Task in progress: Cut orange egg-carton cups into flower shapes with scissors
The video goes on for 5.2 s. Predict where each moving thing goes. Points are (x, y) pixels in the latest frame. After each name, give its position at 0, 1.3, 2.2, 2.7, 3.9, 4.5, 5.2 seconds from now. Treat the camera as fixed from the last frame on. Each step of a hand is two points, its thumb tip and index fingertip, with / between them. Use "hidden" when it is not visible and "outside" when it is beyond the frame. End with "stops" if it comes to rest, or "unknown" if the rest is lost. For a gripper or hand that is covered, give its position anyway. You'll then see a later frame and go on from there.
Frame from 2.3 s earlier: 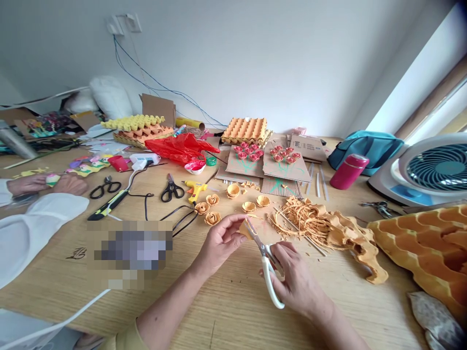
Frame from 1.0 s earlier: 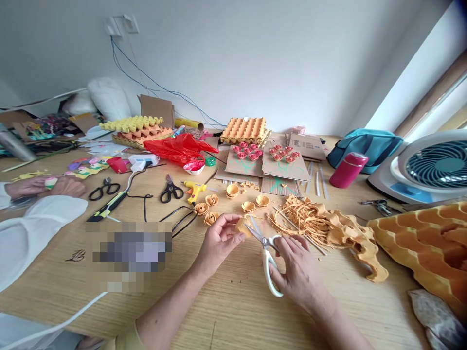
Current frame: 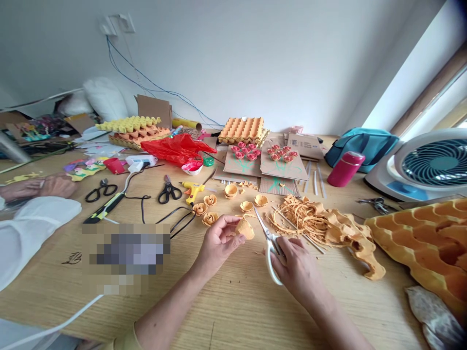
white-handled scissors: (270, 241) (276, 242) (264, 246) (259, 250) (266, 243) (264, 243) (271, 238)
left hand: (245, 236)/(240, 223) (235, 226)/(246, 224) (242, 236)/(245, 219) (249, 242)/(243, 224) (242, 233)/(245, 220) (247, 235)/(243, 221) (239, 228)/(244, 222)
right hand: (269, 251)/(278, 260) (286, 248)/(272, 271) (262, 262)/(272, 272) (260, 267)/(269, 270) (265, 257)/(274, 266) (266, 259)/(272, 256) (269, 250)/(276, 262)

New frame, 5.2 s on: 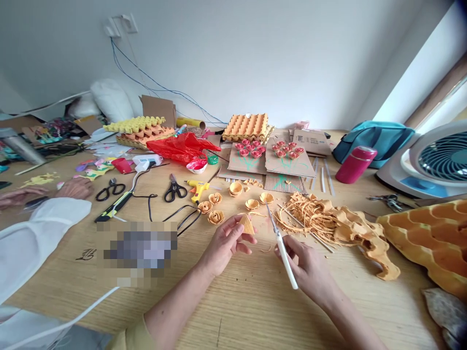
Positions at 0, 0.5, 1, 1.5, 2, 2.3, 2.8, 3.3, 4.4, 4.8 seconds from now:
white-handled scissors: (278, 236) (269, 246) (266, 247) (268, 244) (266, 247) (267, 247) (267, 248) (276, 237) (274, 244) (280, 249)
orange egg-carton cup: (247, 226) (247, 226) (248, 228) (249, 227) (249, 229) (249, 228) (248, 229) (244, 224) (224, 207) (225, 206)
left hand: (245, 226)/(250, 220) (244, 224)/(250, 225) (248, 227)/(250, 228) (250, 230)/(246, 225) (251, 232)/(246, 228) (251, 233)/(244, 226) (250, 231)/(245, 224) (241, 223)/(250, 221) (227, 215)/(221, 195) (228, 215)/(224, 198)
right hand: (276, 248)/(283, 260) (268, 262)/(276, 271) (266, 265)/(278, 273) (269, 263)/(275, 271) (266, 265)/(277, 274) (267, 266)/(279, 274) (266, 264)/(277, 275) (272, 253)/(273, 262) (277, 258)/(289, 267) (286, 261)/(297, 270)

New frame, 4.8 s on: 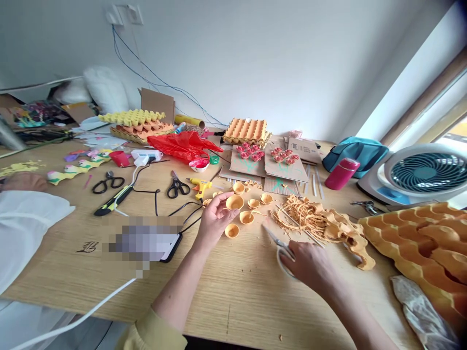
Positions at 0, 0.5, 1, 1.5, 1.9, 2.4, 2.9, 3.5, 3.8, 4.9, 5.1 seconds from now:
white-handled scissors: (279, 244) (294, 239) (279, 220) (282, 216) (326, 221) (290, 219) (284, 230) (285, 230) (285, 231) stops
orange egg-carton cup: (234, 203) (235, 204) (235, 207) (235, 207) (235, 207) (232, 223) (231, 230) (251, 244) stops
orange egg-carton cup: (232, 231) (232, 231) (232, 231) (232, 231) (232, 231) (232, 231) (232, 231) (233, 231) (233, 231) (251, 241) (252, 240)
left hand: (239, 210)/(233, 195) (240, 210)/(236, 197) (239, 211)/(236, 199) (238, 212)/(235, 200) (239, 213)/(237, 199) (233, 228)/(237, 215) (232, 234)/(233, 222) (251, 251)/(254, 235) (232, 236)/(235, 223) (252, 253)/(253, 240) (257, 251)/(255, 237)
right hand: (285, 255)/(294, 263) (299, 251)/(308, 259) (286, 224)/(290, 219) (288, 218)/(290, 218) (331, 229)/(340, 229) (292, 229)/(296, 231) (287, 241)/(290, 241) (286, 241)/(293, 247) (288, 242)/(294, 247) (287, 244)/(291, 246) (285, 244)/(292, 250)

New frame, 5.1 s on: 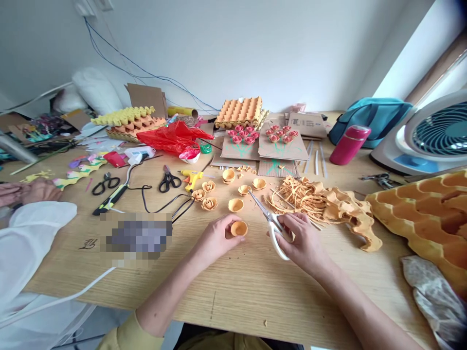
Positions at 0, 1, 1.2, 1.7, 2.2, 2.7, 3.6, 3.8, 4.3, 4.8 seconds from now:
white-handled scissors: (270, 219) (273, 216) (273, 216) (277, 213) (279, 205) (282, 203) (269, 217) (267, 220) (271, 219) (273, 217)
orange egg-carton cup: (239, 230) (226, 193) stops
orange egg-carton cup: (239, 228) (226, 192) stops
orange egg-carton cup: (236, 205) (236, 205) (236, 205) (244, 207) (257, 225) (261, 224) (247, 213) (244, 210) (244, 213) (245, 215)
left hand: (245, 238)/(243, 225) (227, 196)/(230, 190) (225, 196)/(230, 188) (241, 209)/(241, 212) (251, 215)/(252, 218) (264, 233)/(261, 220) (240, 209)/(253, 212) (238, 208)/(250, 207) (236, 214)/(250, 202) (240, 213)/(251, 208)
right hand: (273, 230)/(281, 235) (276, 230)/(284, 237) (276, 229)/(284, 237) (276, 228)/(278, 229) (266, 228)/(270, 215) (266, 225)/(272, 215) (267, 233)/(273, 237) stops

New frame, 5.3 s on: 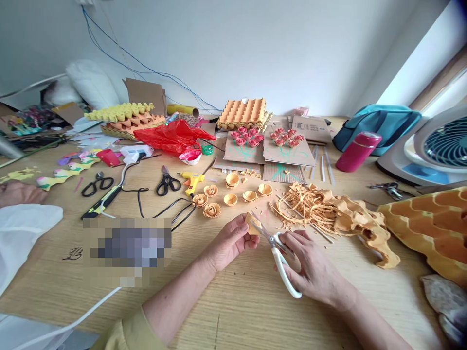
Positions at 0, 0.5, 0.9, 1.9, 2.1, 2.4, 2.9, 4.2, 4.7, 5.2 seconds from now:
left hand: (249, 225)/(258, 221) (254, 232)/(259, 222) (253, 231)/(258, 219) (253, 232)/(251, 214) (255, 233)/(254, 216) (255, 234)/(255, 216) (250, 228)/(248, 205) (256, 235)/(252, 211) (250, 226)/(254, 209) (257, 232)/(256, 210)
right hand: (275, 263)/(281, 258) (276, 265)/(282, 262) (276, 265)/(289, 269) (273, 261)/(281, 263) (273, 263)/(282, 264) (273, 263)/(283, 265) (274, 256)/(284, 265) (274, 261)/(285, 266) (273, 260)/(281, 264) (272, 263)/(280, 260)

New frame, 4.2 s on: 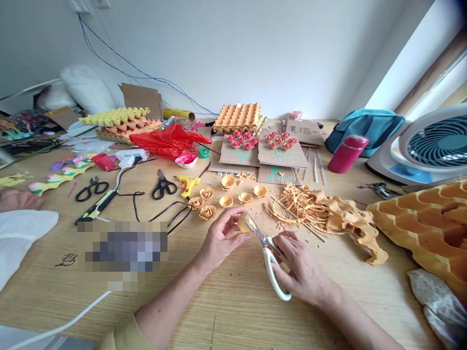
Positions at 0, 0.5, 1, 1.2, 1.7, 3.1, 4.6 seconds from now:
left hand: (250, 236)/(246, 212) (244, 227)/(249, 210) (251, 233)/(250, 211) (249, 232)/(250, 210) (245, 230)/(245, 204) (244, 226)/(248, 205) (247, 230)/(249, 212)

